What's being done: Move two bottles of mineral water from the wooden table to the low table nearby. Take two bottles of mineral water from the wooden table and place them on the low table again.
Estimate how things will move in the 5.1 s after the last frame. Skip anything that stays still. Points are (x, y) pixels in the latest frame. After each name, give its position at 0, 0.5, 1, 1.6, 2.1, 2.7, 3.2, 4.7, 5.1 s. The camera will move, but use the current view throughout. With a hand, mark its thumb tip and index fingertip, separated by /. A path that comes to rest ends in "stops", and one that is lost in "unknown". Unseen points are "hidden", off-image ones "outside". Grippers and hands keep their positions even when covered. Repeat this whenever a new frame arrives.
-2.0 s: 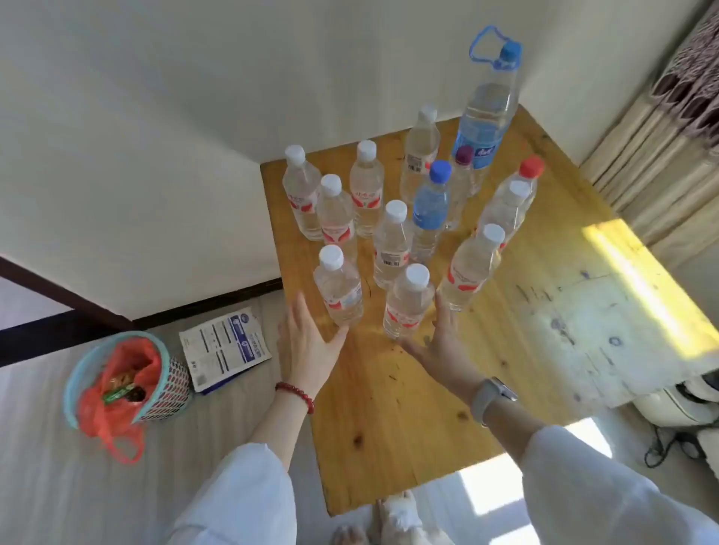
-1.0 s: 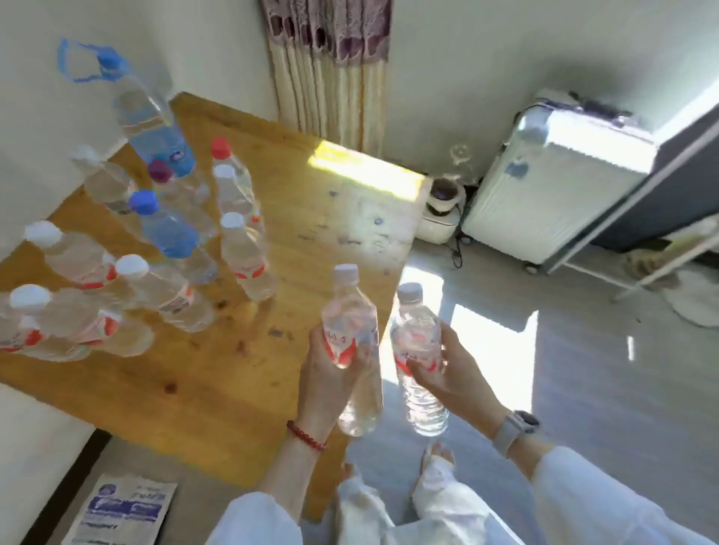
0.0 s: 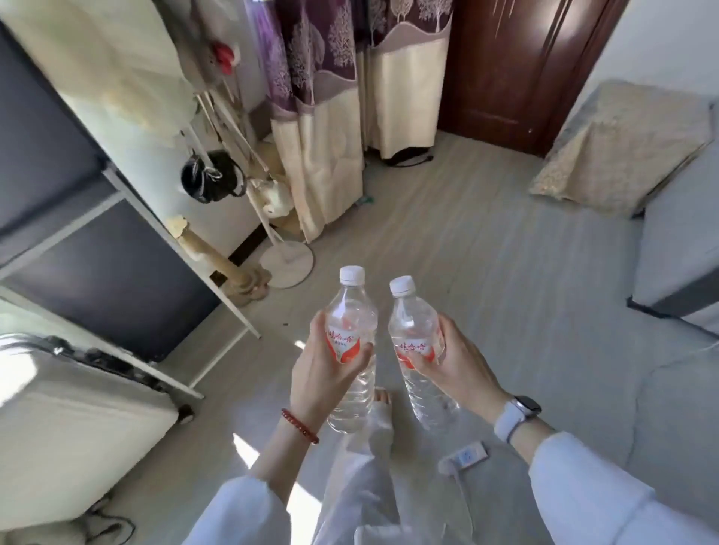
white-capped water bottle with red label: (352, 348) (482, 130) (594, 51) (625, 30) (636, 46) (640, 40) (646, 31) (658, 4) hidden
white-capped water bottle with red label: (420, 353) (519, 151) (630, 70) (660, 35) (658, 48) (662, 41) (663, 35) (673, 4) hidden
left hand: (372, 343)/(333, 312) (496, 134)/(472, 122) (601, 58)/(582, 52) (628, 41)/(615, 36) (634, 61)/(626, 50) (636, 56)/(634, 44) (640, 44)/(640, 38) (616, 21)/(609, 20) (533, 37)/(520, 37)
right hand: (402, 353)/(421, 317) (505, 153)/(528, 146) (619, 72)/(636, 71) (650, 42)/(665, 38) (649, 58)/(659, 53) (651, 54)/(662, 43) (657, 44)/(661, 40) (634, 18)/(629, 25) (545, 25)/(537, 30)

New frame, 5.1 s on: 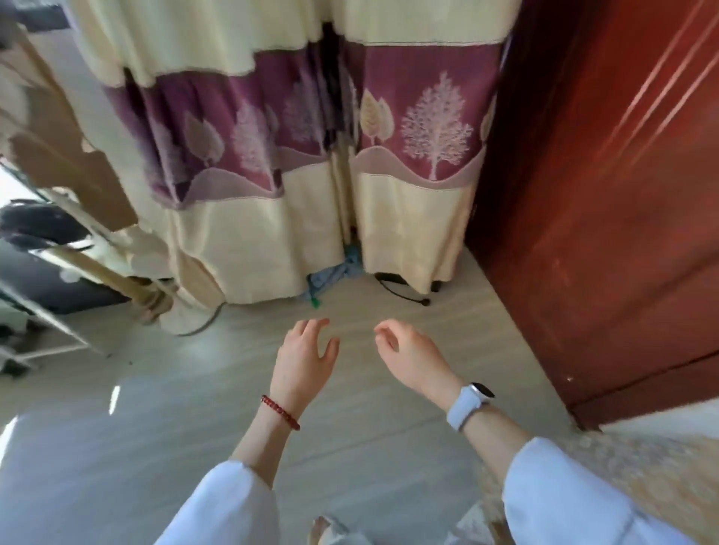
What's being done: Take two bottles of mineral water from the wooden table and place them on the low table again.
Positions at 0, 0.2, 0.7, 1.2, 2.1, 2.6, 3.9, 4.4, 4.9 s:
left hand: (324, 341)/(315, 322) (96, 409)/(83, 393) outside outside unknown
right hand: (369, 335)/(365, 329) (151, 371)/(155, 366) outside outside outside outside outside outside outside

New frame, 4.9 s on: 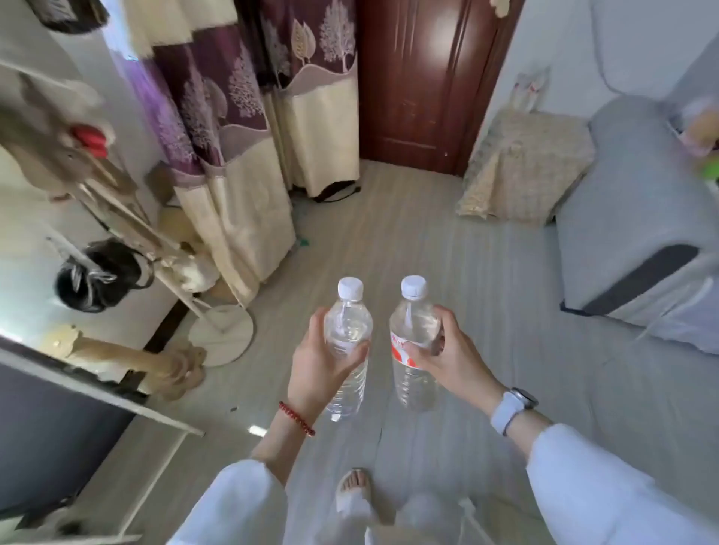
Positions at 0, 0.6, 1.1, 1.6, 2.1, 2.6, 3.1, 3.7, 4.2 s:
white-capped water bottle with red label: (347, 347) (488, 167) (517, 99) (547, 78) (553, 94) (555, 91) (552, 88) stops
white-capped water bottle with red label: (415, 343) (534, 175) (557, 108) (582, 84) (573, 95) (577, 87) (570, 86) (565, 82) (563, 84)
left hand: (367, 342)/(335, 312) (509, 152)/(488, 141) (532, 88)/(519, 80) (560, 72)/(549, 64) (561, 91)/(554, 83) (562, 86)/(559, 79) (552, 87)/(555, 76) (551, 82)/(553, 68) (549, 85)/(551, 69)
right hand: (402, 345)/(420, 310) (529, 158)/(549, 156) (553, 95)/(569, 89) (577, 73)/(594, 72) (568, 90)/(580, 87) (577, 81)/(583, 75) (574, 78)/(574, 76) (567, 76)/(573, 72) (566, 78)/(570, 74)

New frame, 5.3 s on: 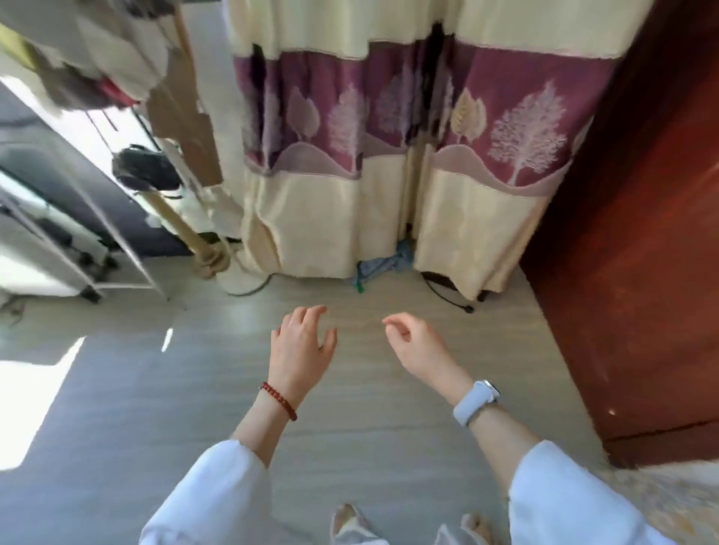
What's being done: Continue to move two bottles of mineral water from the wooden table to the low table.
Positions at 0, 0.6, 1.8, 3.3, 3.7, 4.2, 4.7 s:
left hand: (327, 327)/(318, 309) outside outside outside outside outside outside
right hand: (382, 327)/(376, 325) outside outside outside outside outside outside

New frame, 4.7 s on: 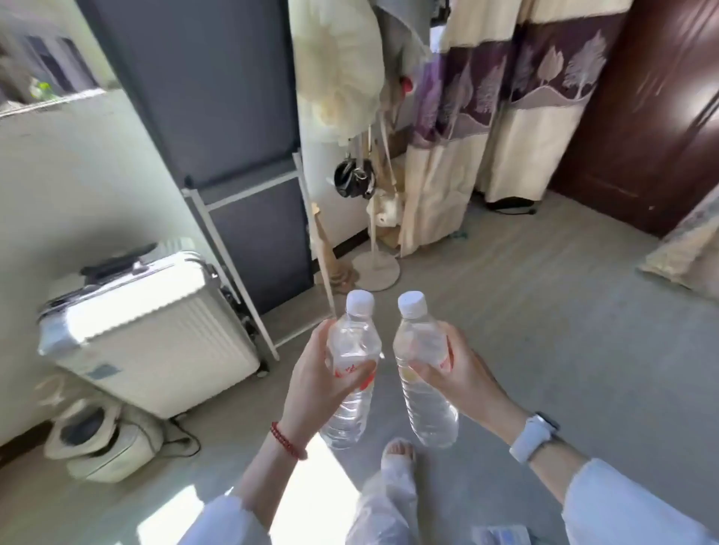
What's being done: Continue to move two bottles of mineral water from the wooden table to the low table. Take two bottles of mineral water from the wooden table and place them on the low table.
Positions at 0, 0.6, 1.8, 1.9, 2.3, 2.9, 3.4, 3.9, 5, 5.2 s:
white-capped water bottle with red label: (352, 367) (589, 165) outside outside outside outside outside outside hidden hidden
white-capped water bottle with red label: (425, 369) (634, 198) outside outside outside outside outside outside hidden hidden
left hand: (375, 362)/(346, 323) (588, 200)/(577, 185) outside outside outside outside outside outside (707, 127)/(690, 126) (699, 161)/(678, 168)
right hand: (408, 361)/(423, 322) (618, 217)/(645, 208) outside outside outside outside outside outside (718, 116)/(707, 122) (693, 143)/(681, 150)

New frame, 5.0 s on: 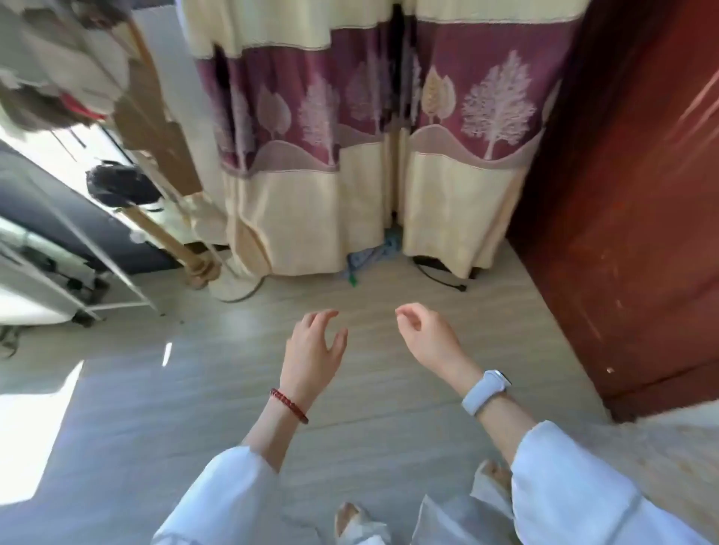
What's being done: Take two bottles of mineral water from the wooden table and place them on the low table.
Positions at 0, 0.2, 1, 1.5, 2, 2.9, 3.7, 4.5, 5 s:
left hand: (343, 328)/(335, 310) (117, 391)/(108, 381) outside outside outside outside outside outside outside
right hand: (400, 316)/(396, 315) (182, 353)/(184, 351) outside outside outside outside outside outside outside

